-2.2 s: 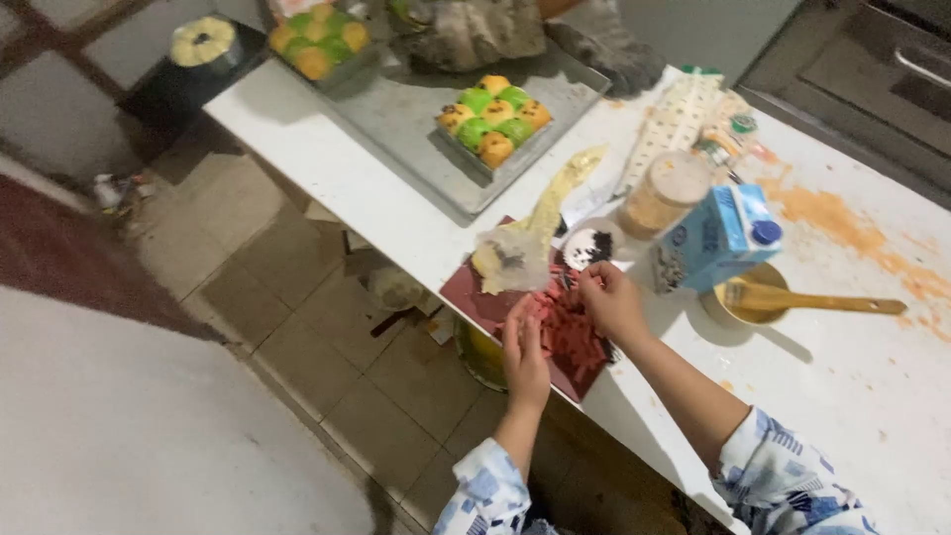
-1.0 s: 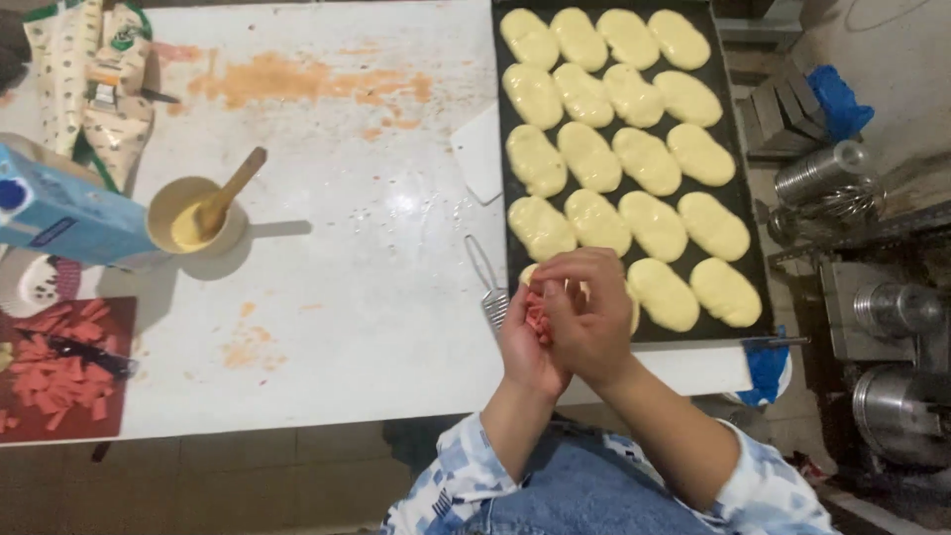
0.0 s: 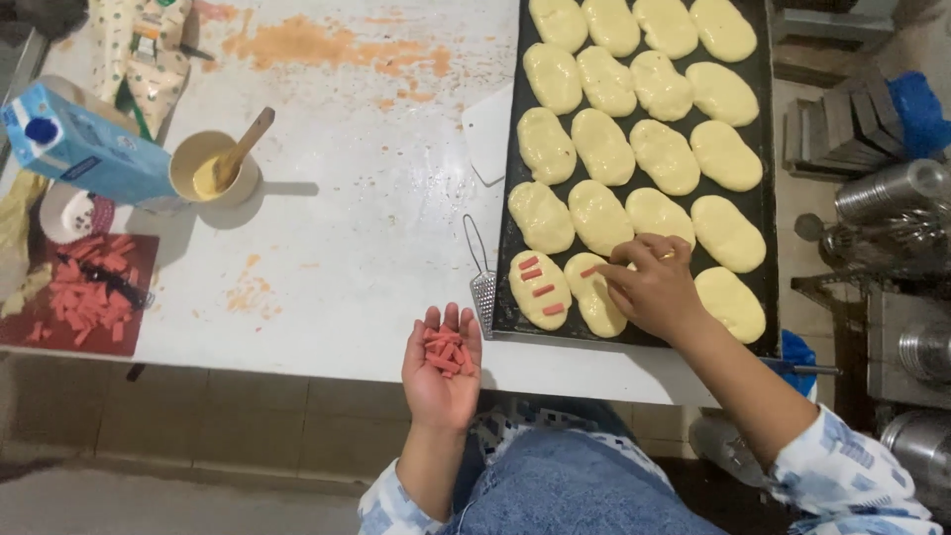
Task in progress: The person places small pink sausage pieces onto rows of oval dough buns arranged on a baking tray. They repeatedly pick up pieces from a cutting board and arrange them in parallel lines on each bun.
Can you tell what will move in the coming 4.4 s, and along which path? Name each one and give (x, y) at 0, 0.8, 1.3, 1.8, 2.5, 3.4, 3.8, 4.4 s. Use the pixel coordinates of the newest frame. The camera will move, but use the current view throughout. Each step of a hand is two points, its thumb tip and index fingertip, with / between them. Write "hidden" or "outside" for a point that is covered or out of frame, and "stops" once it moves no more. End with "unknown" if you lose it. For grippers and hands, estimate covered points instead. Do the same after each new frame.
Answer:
handful of pink sausage pieces: (444, 352) (571, 348) (536, 352) (567, 342) (544, 350) (570, 347) (557, 353) (558, 354)
left hand: (417, 328)/(435, 310) (545, 329)/(557, 301) (507, 334)/(520, 308) (550, 317)/(565, 291) (516, 331)/(529, 303) (550, 325)/(563, 299) (530, 333)/(542, 308) (530, 338)/(542, 309)
right hand: (609, 276)/(605, 274) (612, 278)/(607, 276) (608, 280)/(609, 271) (587, 349)/(583, 338) (616, 304)/(606, 303) (593, 353)/(584, 343) (620, 312)/(607, 306) (632, 318)/(617, 317)

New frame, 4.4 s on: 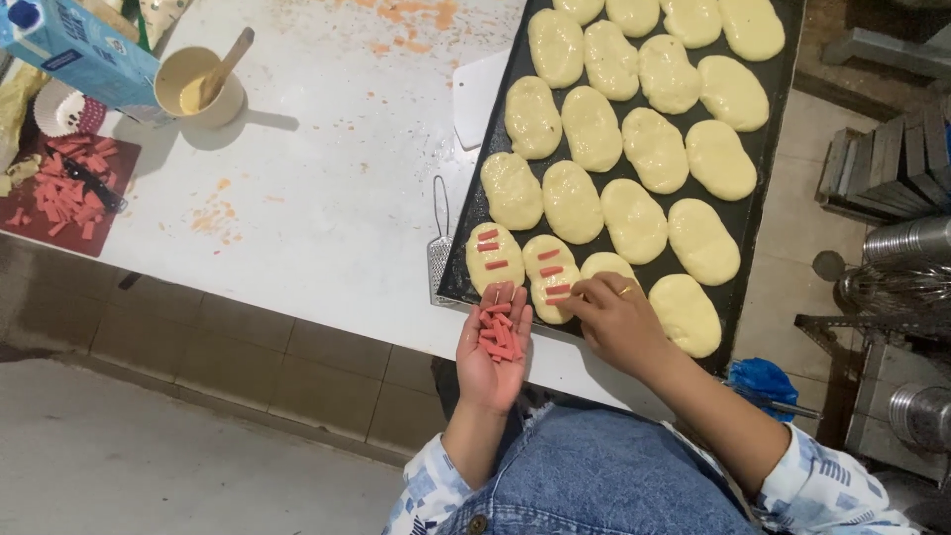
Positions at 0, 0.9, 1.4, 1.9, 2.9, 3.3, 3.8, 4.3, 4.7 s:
handful of pink sausage pieces: (499, 333) (563, 344) (543, 342) (559, 346) (556, 351) (558, 348) (559, 363) (560, 356) (531, 344)
left hand: (474, 311)/(493, 285) (551, 310)/(574, 293) (522, 312)/(545, 291) (542, 313)/(562, 292) (539, 317)/(561, 292) (540, 315)/(561, 289) (539, 331)/(558, 303) (545, 319)/(569, 297) (518, 305)/(546, 284)
right hand: (583, 312)/(567, 307) (584, 347)/(570, 328) (606, 282)/(594, 274) (579, 329)/(574, 309) (613, 294)/(602, 287) (622, 305)/(611, 300) (619, 339)/(606, 323) (626, 324)/(616, 313) (627, 320)/(628, 314)

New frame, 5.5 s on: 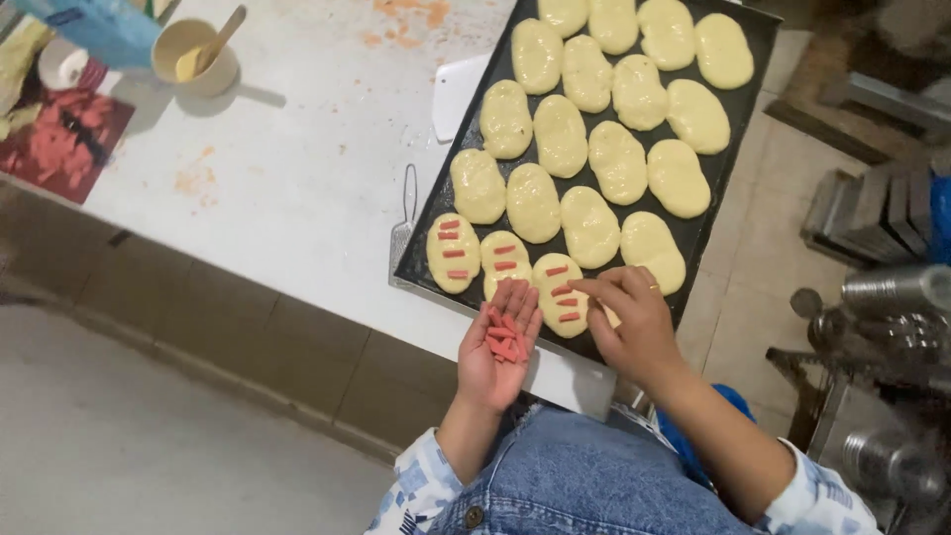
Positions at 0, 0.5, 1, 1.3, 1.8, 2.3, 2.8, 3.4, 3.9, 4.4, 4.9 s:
handful of pink sausage pieces: (504, 337) (607, 370) (592, 377) (583, 381) (593, 371) (583, 370) (591, 368) (579, 374) (591, 371) (591, 375) (586, 392)
pink sausage strip: hidden hidden hidden hidden hidden hidden hidden hidden (618, 373) (642, 346) hidden
left hand: (485, 303)/(508, 279) (584, 328)/(604, 303) (565, 349)/(577, 317) (553, 352)/(569, 320) (567, 340)/(588, 310) (549, 341)/(570, 305) (556, 336)/(583, 302) (537, 346)/(568, 308) (549, 341)/(585, 302) (551, 343)/(586, 305) (540, 363)/(575, 320)
right hand: (591, 302)/(570, 285) (614, 355)/(603, 345) (643, 313)/(636, 304) (630, 296)/(627, 283) (620, 364)/(613, 356) (629, 320)/(621, 318) (633, 353)/(623, 343) (633, 339)/(631, 331) (631, 385)/(621, 377) (641, 353)/(633, 346) (654, 365)/(643, 349)

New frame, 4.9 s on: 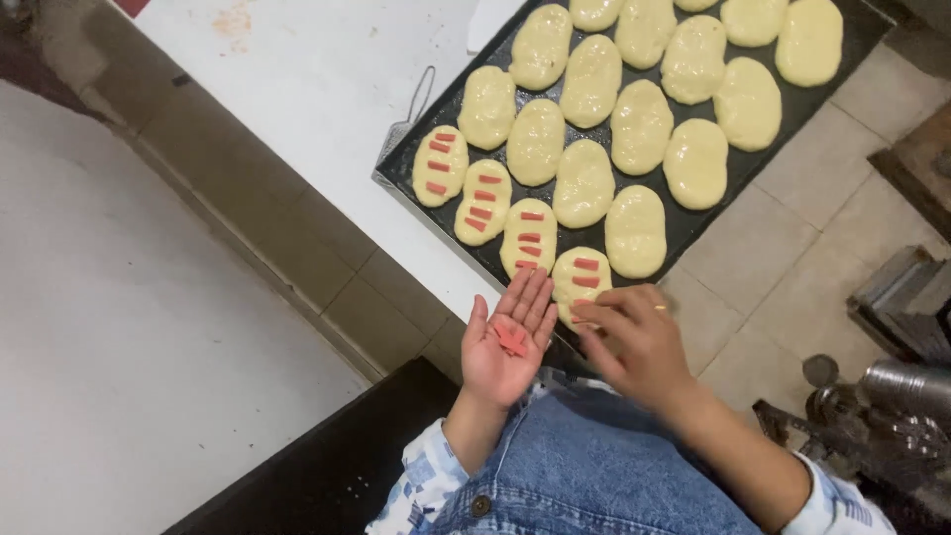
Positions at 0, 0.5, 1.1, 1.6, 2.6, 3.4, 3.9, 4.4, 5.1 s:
handful of pink sausage pieces: (511, 339) (541, 323) (544, 292) (554, 271) hidden hidden hidden hidden hidden
left hand: (477, 297)/(528, 269) (529, 278)/(571, 263) (551, 294)/(563, 263) (554, 262)/(556, 257) (624, 253)/(603, 201) (411, 282)/(405, 252) (185, 270)/(192, 261) (127, 127)/(139, 124) outside
right hand: (580, 332)/(576, 314) (547, 335)/(548, 322) (649, 208)/(641, 211) (654, 215)/(647, 209) (636, 251)/(632, 244) (651, 240)/(647, 233) (400, 208)/(391, 195) (243, 60)/(253, 43) outside

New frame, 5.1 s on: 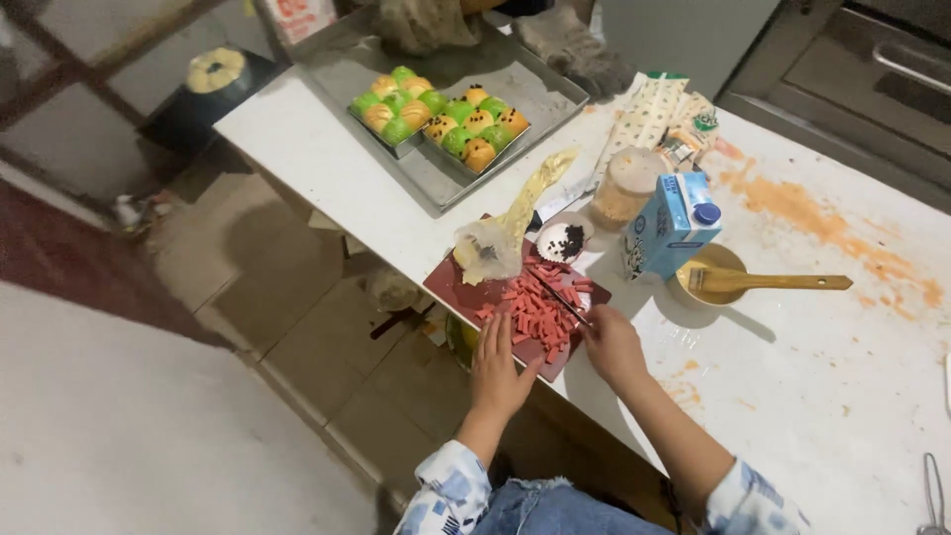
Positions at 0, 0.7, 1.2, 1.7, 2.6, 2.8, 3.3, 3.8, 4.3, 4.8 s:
handful of pink sausage pieces: (535, 320) (547, 293) (541, 314) (541, 304) (542, 313) (549, 314) (566, 362) (387, 403) (457, 366) (626, 421)
small black knife: (569, 308) (619, 316) stops
left hand: (541, 362)/(506, 316) (540, 302)/(538, 277) (514, 293)/(531, 274) (525, 289)/(545, 289) (519, 279)/(539, 282) (529, 283)/(553, 288) (540, 329)/(564, 334) (358, 387)/(363, 379) (433, 346)/(443, 338) (609, 384)/(622, 382)
right hand: (579, 326)/(586, 319) (551, 317)/(567, 293) (575, 304)/(563, 292) (588, 275)/(565, 271) (568, 301)/(567, 286) (571, 306)/(577, 289) (595, 347)/(591, 319) (490, 321)/(485, 314) (519, 334)/(512, 318) (673, 419)/(672, 404)

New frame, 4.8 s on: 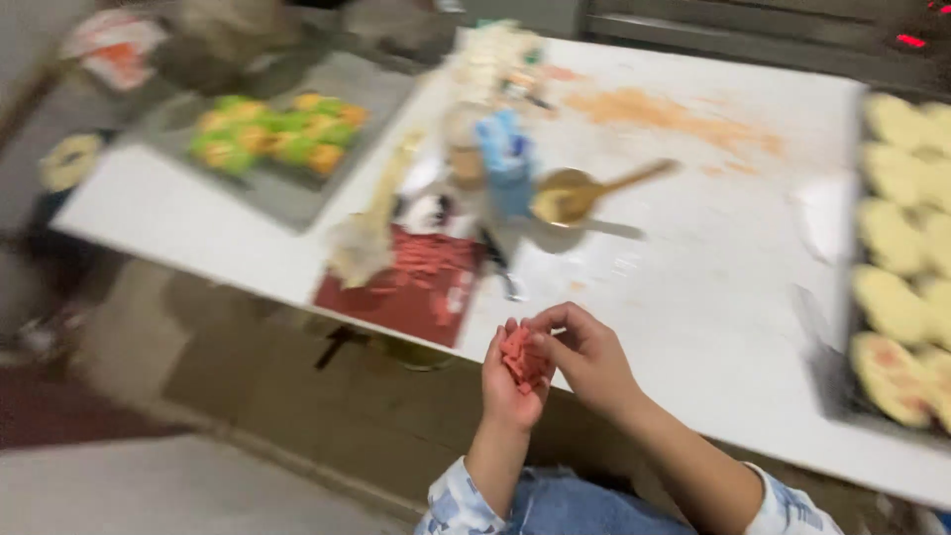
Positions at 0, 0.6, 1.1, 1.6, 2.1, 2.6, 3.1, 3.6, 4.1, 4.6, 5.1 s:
handful of pink sausage pieces: (522, 357) (898, 450) outside outside outside outside outside outside outside outside outside
left hand: (499, 330)/(511, 323) (924, 391)/outside outside outside outside outside outside outside outside outside outside
right hand: (533, 341)/(531, 327) outside outside outside outside outside outside outside outside outside outside

